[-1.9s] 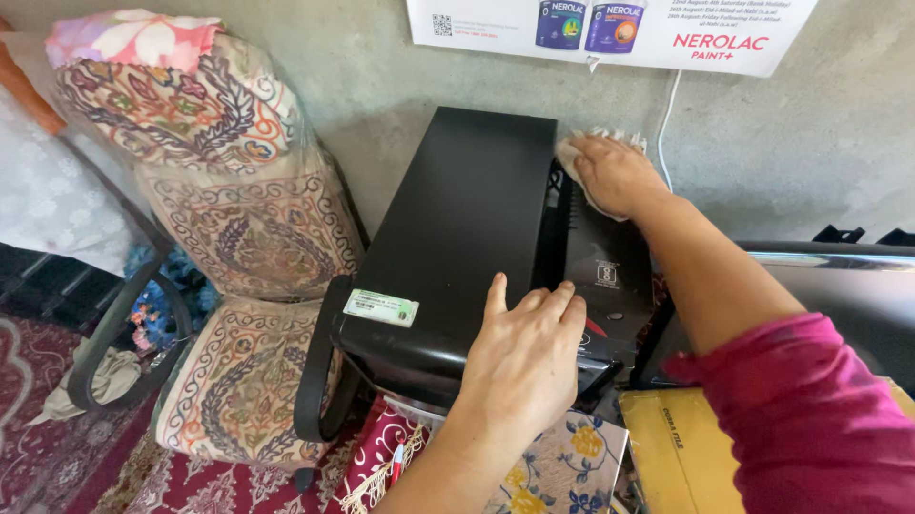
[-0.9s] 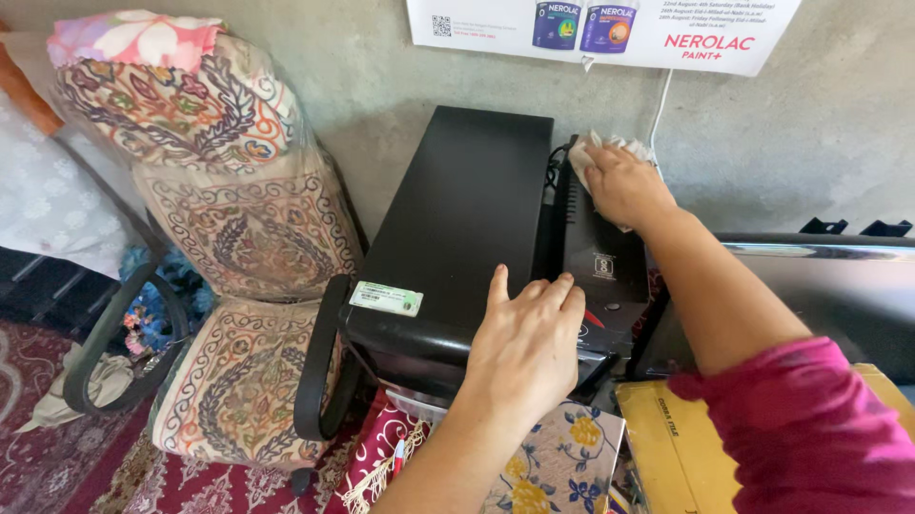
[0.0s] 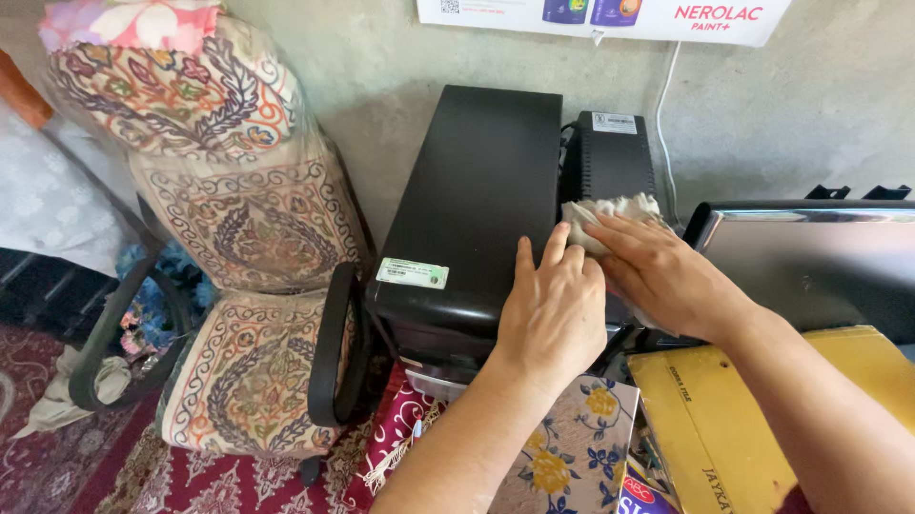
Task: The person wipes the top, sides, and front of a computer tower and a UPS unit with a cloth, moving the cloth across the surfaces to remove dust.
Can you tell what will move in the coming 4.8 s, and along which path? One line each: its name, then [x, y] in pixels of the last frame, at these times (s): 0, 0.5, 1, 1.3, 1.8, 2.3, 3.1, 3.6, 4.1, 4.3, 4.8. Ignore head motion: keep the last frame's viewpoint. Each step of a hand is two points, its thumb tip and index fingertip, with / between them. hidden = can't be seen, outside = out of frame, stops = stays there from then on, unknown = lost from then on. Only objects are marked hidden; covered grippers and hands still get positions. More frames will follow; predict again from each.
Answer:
off-white dusting cloth: [608, 218] [613, 220] [614, 228] [641, 327] [613, 315] [588, 304] [665, 306] [622, 317] [615, 312] [620, 264] [629, 258]
left hand: [586, 291]/[581, 266] [591, 291]/[586, 275] [586, 327]/[591, 303] [572, 378]/[581, 336] [590, 400]/[593, 354] [613, 421]/[632, 387] [598, 357]/[571, 312] [573, 339]/[560, 301] [571, 345]/[559, 303] [581, 351]/[566, 307] [582, 353]/[565, 307]
right hand: [610, 271]/[592, 231] [607, 271]/[593, 231] [593, 293]/[586, 246] [623, 371]/[593, 339] [590, 363]/[574, 329] [563, 349]/[545, 313] [659, 344]/[636, 334] [619, 344]/[589, 318] [604, 348]/[582, 323] [611, 322]/[591, 287] [618, 309]/[593, 282]

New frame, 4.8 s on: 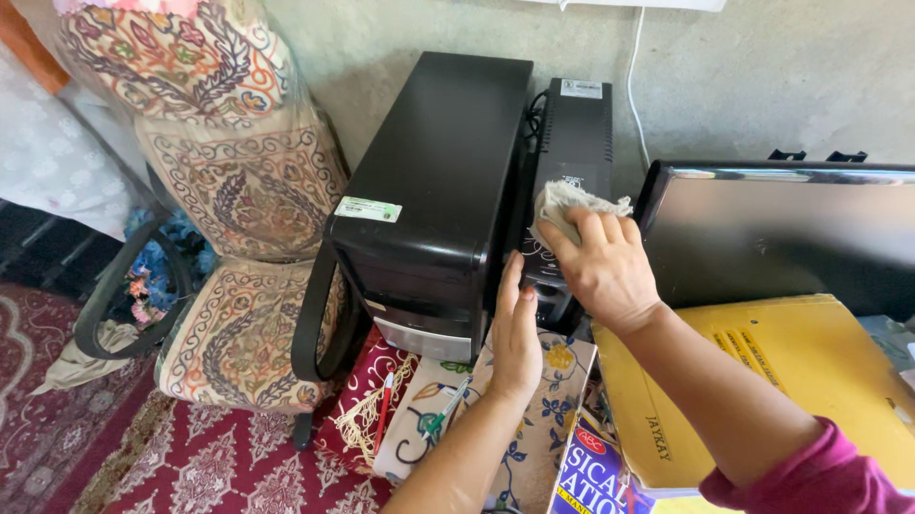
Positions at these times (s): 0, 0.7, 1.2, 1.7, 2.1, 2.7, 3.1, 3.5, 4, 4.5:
off-white dusting cloth: [575, 207] [561, 230] [573, 213] [604, 238] [592, 272] [602, 246] [599, 252] [602, 197] [597, 173] [576, 109]
left hand: [526, 292]/[518, 257] [533, 296]/[526, 264] [538, 300]/[514, 269] [552, 271]/[528, 235] [554, 263]/[531, 223] [554, 262]/[533, 226] [551, 261]/[535, 226] [542, 256]/[530, 223] [557, 234]/[536, 193] [587, 225]/[558, 178]
right hand: [564, 256]/[542, 230] [546, 266]/[529, 239] [556, 249]/[538, 226] [597, 257]/[609, 222] [597, 262]/[611, 235] [608, 241]/[619, 205] [608, 239]/[612, 206] [613, 225]/[592, 190] [609, 182]/[582, 155] [574, 130]/[549, 110]

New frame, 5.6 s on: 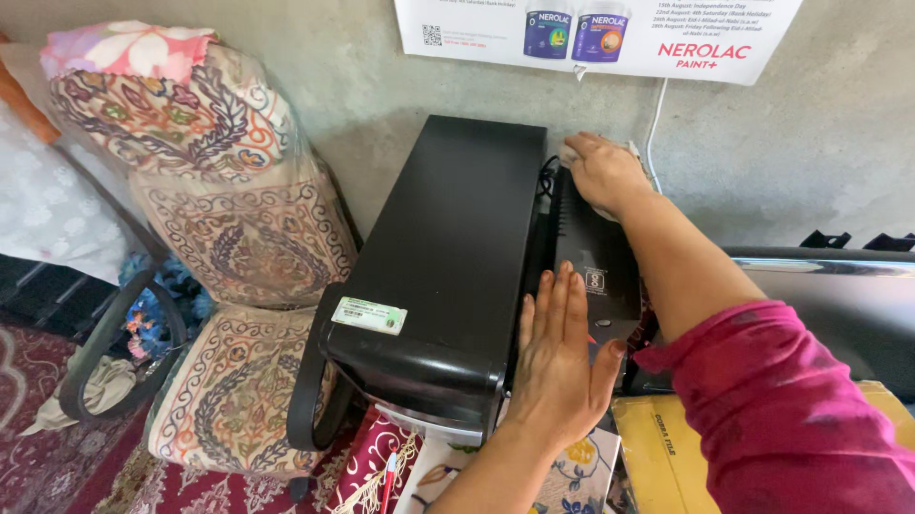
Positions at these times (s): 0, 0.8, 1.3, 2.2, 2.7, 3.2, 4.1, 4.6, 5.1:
off-white dusting cloth: [589, 160] [616, 184] [623, 273] [623, 358] [627, 367] [603, 357] [635, 360] [629, 366] [603, 382]
left hand: [616, 343]/[570, 275] [618, 349]/[574, 279] [612, 357]/[573, 287] [549, 452]/[527, 370] [553, 458]/[534, 366] [560, 456]/[544, 366] stops
right hand: [574, 161]/[566, 140] [612, 166]/[606, 142] [618, 327]/[596, 285] [592, 414]/[553, 377] [598, 420]/[561, 376] [584, 412]/[559, 369] [608, 409]/[566, 375] [598, 412]/[560, 375] [604, 382]/[635, 331]

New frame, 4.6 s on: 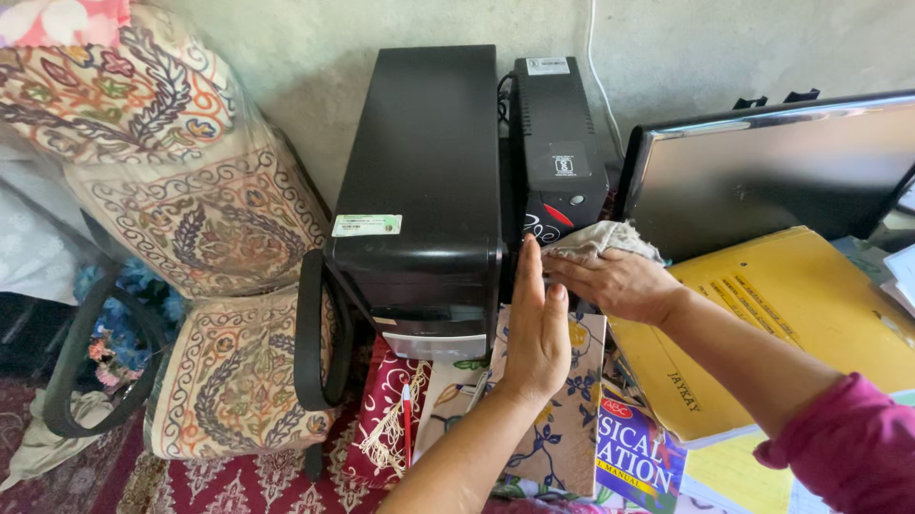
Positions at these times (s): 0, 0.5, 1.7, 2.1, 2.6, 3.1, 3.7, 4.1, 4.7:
off-white dusting cloth: [600, 243] [581, 259] [581, 191] [579, 185] [608, 203] [610, 190] [595, 189] [604, 225] [581, 246]
right hand: [581, 290]/[544, 266] [582, 259]/[600, 209] [552, 251]/[529, 216] [551, 245]/[529, 210] [593, 263]/[552, 235] [591, 258]/[550, 227] [575, 255]/[538, 221] [595, 284]/[554, 261] [583, 233]/[601, 191]

